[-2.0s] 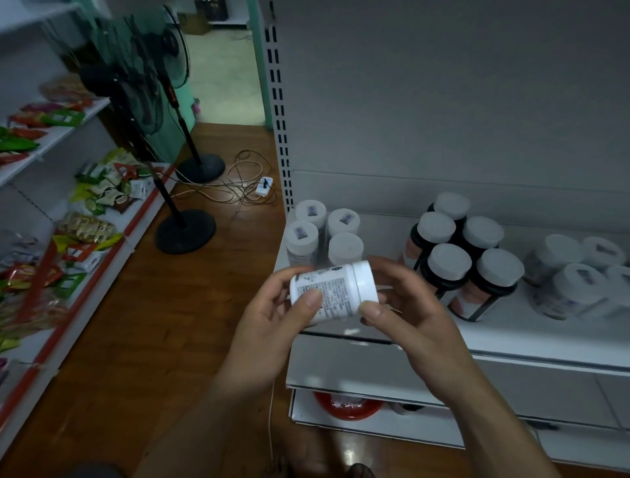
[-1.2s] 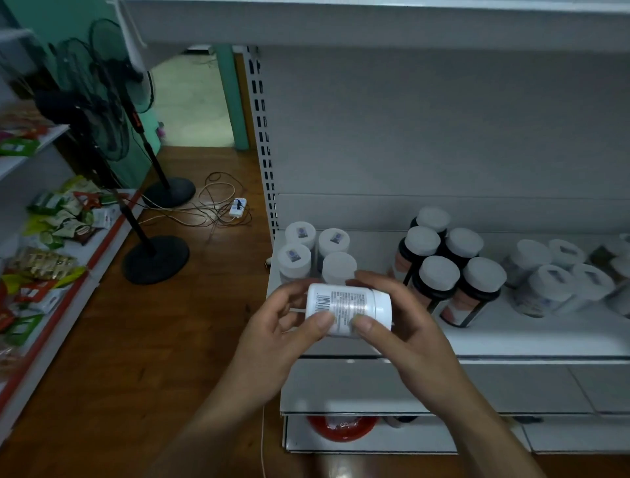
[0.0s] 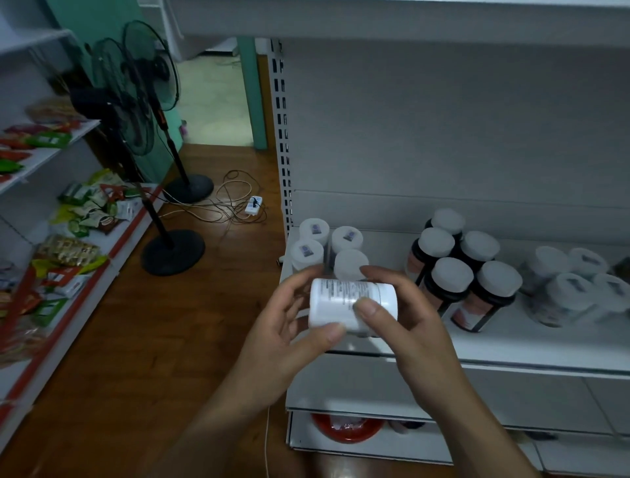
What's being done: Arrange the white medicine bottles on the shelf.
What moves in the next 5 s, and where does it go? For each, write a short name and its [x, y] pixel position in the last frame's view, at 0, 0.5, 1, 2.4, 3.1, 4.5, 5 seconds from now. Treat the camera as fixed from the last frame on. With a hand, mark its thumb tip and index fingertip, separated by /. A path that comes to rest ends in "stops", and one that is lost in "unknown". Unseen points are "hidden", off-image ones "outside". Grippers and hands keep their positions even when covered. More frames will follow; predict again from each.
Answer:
white medicine bottle with cap sticker: [352, 307] [348, 304] [342, 299] [307, 274] [307, 261] stops
white medicine bottle with plain cap and gold label: [350, 264] [350, 264] [350, 264] [352, 288] [337, 305] [343, 281] [342, 293]
left hand: [344, 328]/[330, 272] [339, 319]/[327, 276] [318, 303]/[327, 283] [325, 293]/[306, 263] [350, 321]/[334, 260] [342, 302]/[317, 240] [334, 302]/[319, 261]
right hand: [363, 308]/[361, 273] [358, 317]/[360, 270] [356, 308]/[358, 264] [338, 298]/[357, 269] [324, 328]/[341, 262] [369, 291]/[357, 259] [358, 296]/[358, 262]

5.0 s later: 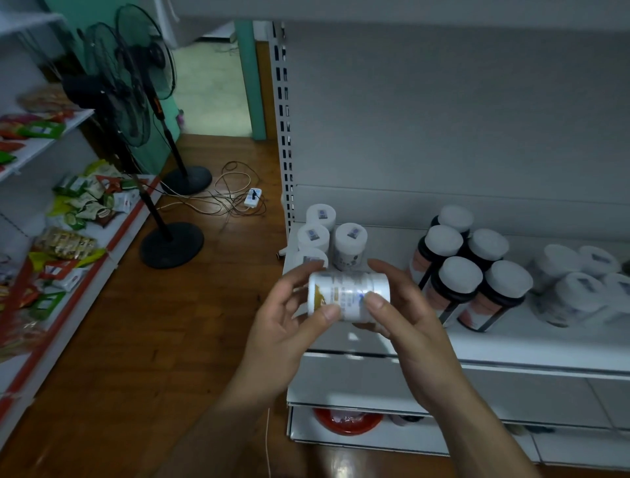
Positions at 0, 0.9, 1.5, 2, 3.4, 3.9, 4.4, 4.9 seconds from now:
white medicine bottle with plain cap and gold label: [348, 297] [352, 301] [356, 300] [352, 306] [312, 305] [343, 302] [363, 273] [368, 264]
white medicine bottle with cap sticker: [348, 245] [348, 245] [348, 245] [348, 245] [349, 242] [394, 250] [412, 259] [343, 308]
left hand: [340, 306]/[325, 263] [341, 309]/[325, 274] [342, 319]/[332, 281] [345, 314]/[332, 282] [323, 326]/[303, 293] [352, 323]/[331, 285] [373, 303]/[350, 265] [370, 332]/[344, 276]
right hand: [366, 300]/[365, 264] [382, 306]/[379, 270] [383, 298]/[381, 271] [379, 298]/[375, 271] [339, 247]/[350, 229] [380, 258]/[406, 227] [390, 270]/[418, 233] [330, 338]/[342, 274]

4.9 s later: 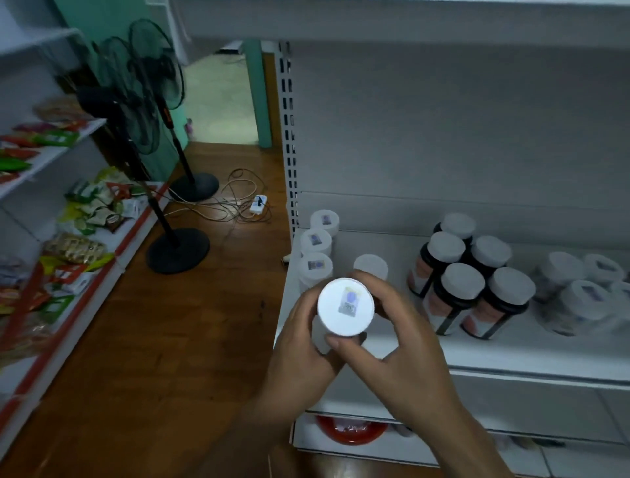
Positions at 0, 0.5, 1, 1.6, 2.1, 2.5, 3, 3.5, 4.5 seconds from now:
white medicine bottle with cap sticker: [344, 311] [351, 306] [360, 313] [348, 305] [350, 305] [355, 308] [359, 311] [364, 309] [367, 305]
left hand: [371, 336]/[345, 281] [353, 342]/[330, 280] [372, 346]/[347, 264] [346, 310]/[326, 270] [333, 312]/[325, 284] [338, 312]/[331, 285] [348, 329]/[332, 283] [346, 326]/[346, 299] [369, 335]/[354, 295]
right hand: [331, 341]/[343, 278] [359, 325]/[375, 263] [372, 307]/[336, 295] [375, 304]/[363, 269] [385, 304]/[371, 271] [384, 303]/[376, 274] [381, 296]/[374, 283] [387, 299]/[374, 281] [360, 312]/[376, 275]

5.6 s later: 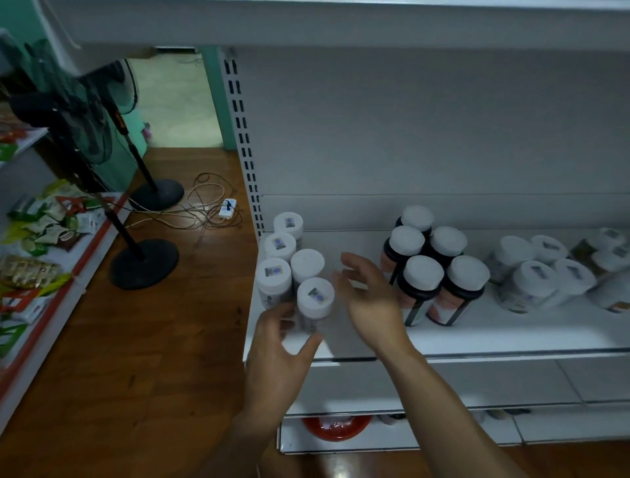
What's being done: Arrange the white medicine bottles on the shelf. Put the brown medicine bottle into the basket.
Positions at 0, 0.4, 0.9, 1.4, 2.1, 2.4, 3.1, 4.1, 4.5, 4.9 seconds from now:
brown medicine bottle with pink label: [417, 288] [424, 294] [422, 295] [434, 318] [425, 350] [467, 332] [502, 332] [481, 313] stops
left hand: [319, 336]/[297, 307] [408, 332]/[386, 293] [427, 316]/[416, 305] [428, 350]/[403, 298] [410, 389]/[360, 307] [509, 372]/[444, 273] [465, 325]/[433, 287] [456, 320]/[420, 277] [460, 329]/[418, 270] [456, 327]/[417, 275]
right hand: [335, 272]/[339, 255] [418, 267]/[418, 250] [429, 292]/[429, 282] [417, 337]/[429, 274] [466, 338]/[439, 305] [477, 324]/[436, 306] [523, 343]/[500, 282] [488, 306]/[480, 274] [500, 307]/[488, 268] [506, 307]/[489, 273]

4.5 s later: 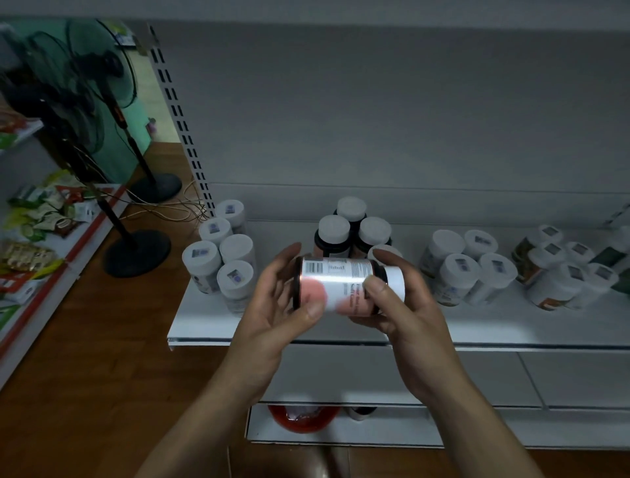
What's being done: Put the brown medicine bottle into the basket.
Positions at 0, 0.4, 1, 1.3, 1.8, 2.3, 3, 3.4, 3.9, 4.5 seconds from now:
brown medicine bottle with pink label: [348, 288] [357, 290] [350, 283] [348, 281] [346, 278] [340, 289] [307, 266] [306, 266] [305, 259] [305, 259]
brown medicine bottle with pink label: [385, 254] [385, 254] [385, 254] [385, 254] [385, 254] [385, 254] [379, 278] [379, 285] [354, 292] [367, 295]
left hand: [325, 305]/[307, 252] [322, 304]/[308, 257] [319, 281]/[311, 256] [311, 279]/[311, 258] [297, 273]/[321, 270] [354, 326]/[330, 271] [323, 293]/[300, 259] [320, 304]/[300, 261] [364, 332]/[337, 268] [367, 335]/[340, 269]
right hand: [367, 287]/[372, 251] [375, 287]/[375, 257] [363, 290]/[374, 245] [358, 288]/[372, 242] [360, 283]/[368, 249] [328, 297]/[354, 239] [361, 289]/[383, 261] [363, 297]/[383, 270] [334, 322]/[356, 272] [360, 316]/[383, 260]

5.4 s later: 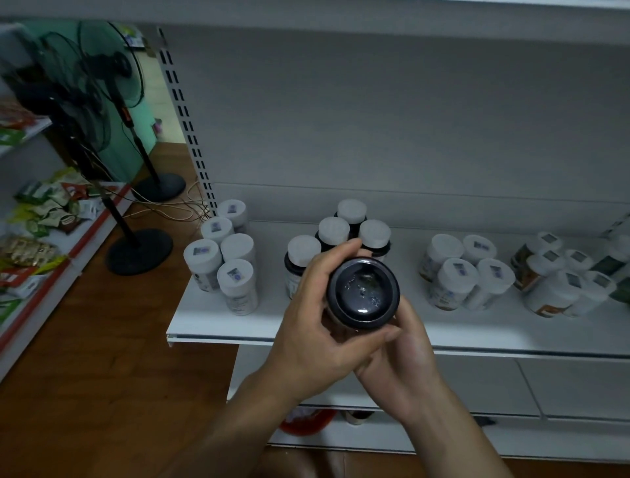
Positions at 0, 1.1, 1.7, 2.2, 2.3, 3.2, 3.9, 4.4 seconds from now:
brown medicine bottle with pink label: [362, 294] [356, 296] [347, 287] [347, 282] [347, 286] [346, 290] [349, 285] [332, 300]
left hand: [393, 326]/[354, 238] [321, 300]/[314, 261] [315, 289]/[312, 258] [320, 299]/[306, 252] [321, 289]/[309, 254] [319, 284]/[310, 259] [326, 292]/[321, 265] [347, 331]/[328, 273]
right hand: [373, 285]/[337, 274] [374, 292]/[375, 260] [360, 299]/[374, 251] [371, 285]/[369, 259] [362, 290]/[370, 255] [359, 299]/[371, 255] [362, 278]/[364, 257] [325, 315]/[345, 261]

